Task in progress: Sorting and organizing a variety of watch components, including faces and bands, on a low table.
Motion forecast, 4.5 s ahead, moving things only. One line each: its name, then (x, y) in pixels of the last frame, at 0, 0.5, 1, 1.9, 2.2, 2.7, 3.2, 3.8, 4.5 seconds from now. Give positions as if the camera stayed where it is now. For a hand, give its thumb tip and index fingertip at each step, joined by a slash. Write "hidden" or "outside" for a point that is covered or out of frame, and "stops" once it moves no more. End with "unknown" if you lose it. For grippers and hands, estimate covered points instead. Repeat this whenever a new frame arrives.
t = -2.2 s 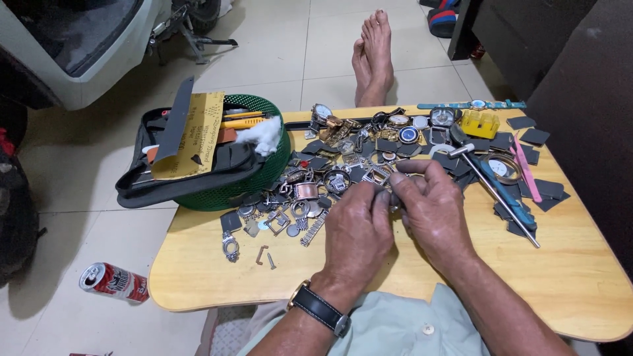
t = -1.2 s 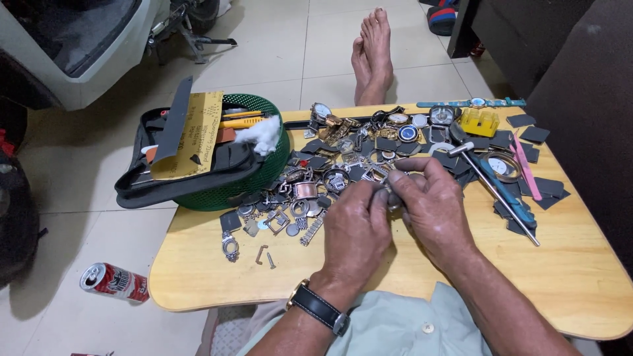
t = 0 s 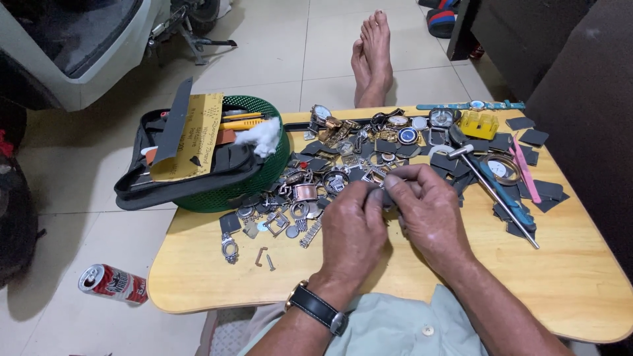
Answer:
round silver watch case: (388, 202) (393, 203) (393, 203) (390, 201) (383, 199) (378, 192) (381, 198) (385, 200) (395, 206)
small dark grey sandpaper piece: (387, 195) (393, 192) (393, 191) (389, 192) (384, 193) (396, 178) (389, 195) (387, 194) (390, 190)
left hand: (372, 192)/(382, 194) (377, 193)/(386, 194) (378, 194)/(387, 195) (375, 195)/(383, 196) (367, 193)/(377, 195) (362, 189)/(370, 187) (365, 190)/(374, 191) (370, 192)/(375, 197) (379, 198)/(386, 205)
right hand: (392, 183)/(392, 176) (397, 175)/(397, 171) (394, 177)/(397, 167) (392, 179)/(392, 177) (392, 181)/(384, 179) (406, 171)/(407, 161) (389, 183)/(391, 166) (389, 183)/(392, 170) (397, 180)/(398, 171)

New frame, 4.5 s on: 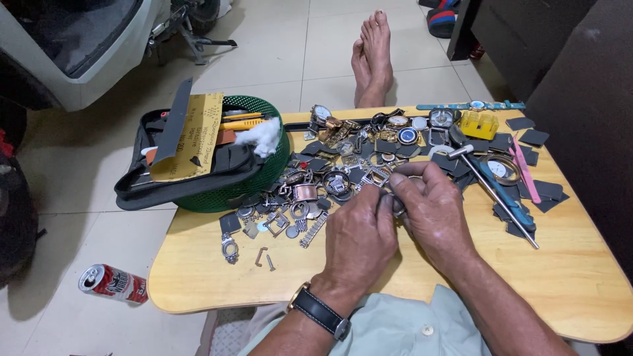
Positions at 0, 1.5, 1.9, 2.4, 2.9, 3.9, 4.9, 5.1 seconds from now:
round silver watch case: (397, 206) (398, 202) (398, 201) (389, 199) (389, 196) (388, 194) (396, 200) (399, 202)
left hand: (380, 197)/(387, 204) (385, 194)/(388, 195) (386, 195)/(391, 194) (373, 192)/(382, 191) (369, 190)/(378, 189) (369, 188)/(378, 187) (383, 194)/(385, 197) (384, 196)/(388, 199)

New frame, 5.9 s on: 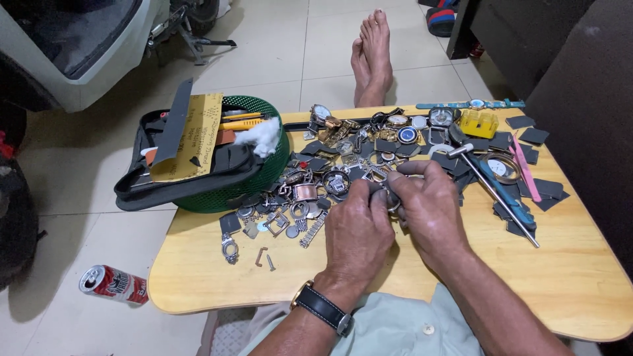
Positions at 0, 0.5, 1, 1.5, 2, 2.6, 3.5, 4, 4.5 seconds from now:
round silver watch case: (393, 202) (385, 197) (381, 195) (378, 195) (380, 195) (378, 195) (382, 197) (378, 196) (384, 195)
left hand: (376, 193)/(381, 196) (367, 188)/(374, 190) (362, 187)/(371, 183) (362, 186)/(366, 183) (362, 189)/(372, 184) (359, 188)/(370, 182) (361, 189)/(372, 183) (358, 186)/(366, 184) (361, 188)/(371, 185)
right hand: (393, 179)/(399, 170) (388, 179)/(397, 167) (388, 181)/(395, 168) (384, 188)/(390, 170) (383, 184)/(393, 169) (377, 192)/(391, 167) (386, 182)/(394, 170) (378, 192)/(392, 168) (387, 178)/(396, 168)

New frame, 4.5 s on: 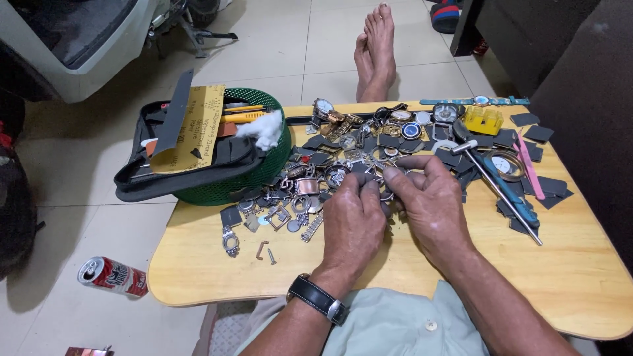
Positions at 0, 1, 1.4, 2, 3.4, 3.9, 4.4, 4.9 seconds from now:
round silver watch case: (386, 193) (392, 195) (388, 194) (389, 193) (401, 200) (401, 199) (394, 193) (387, 192)
left hand: (364, 186)/(373, 183) (373, 187)/(384, 186) (371, 184)/(384, 188) (378, 188)/(387, 188) (383, 191)/(392, 191) (384, 190)/(392, 188) (378, 186)/(385, 185) (370, 185)/(379, 184)

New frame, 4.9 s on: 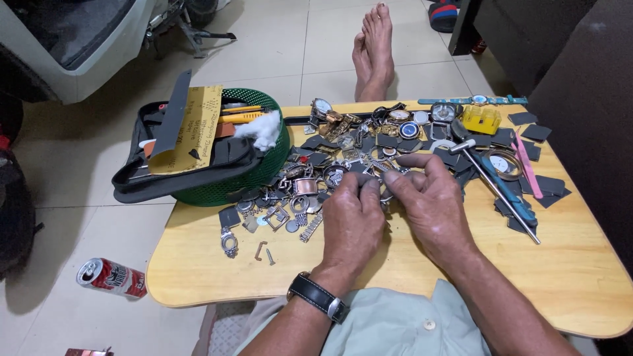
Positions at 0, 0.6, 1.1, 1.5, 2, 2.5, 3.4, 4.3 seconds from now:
round silver watch case: (385, 192) (387, 191) (395, 195) (393, 194) (385, 191) (391, 193) (400, 197) (384, 193)
left hand: (368, 185)/(377, 184) (369, 184)/(379, 183) (377, 186)/(386, 187) (376, 187)/(385, 185) (370, 184)/(377, 182) (376, 185)/(383, 185) (383, 187)/(390, 189) (364, 182)/(373, 185)

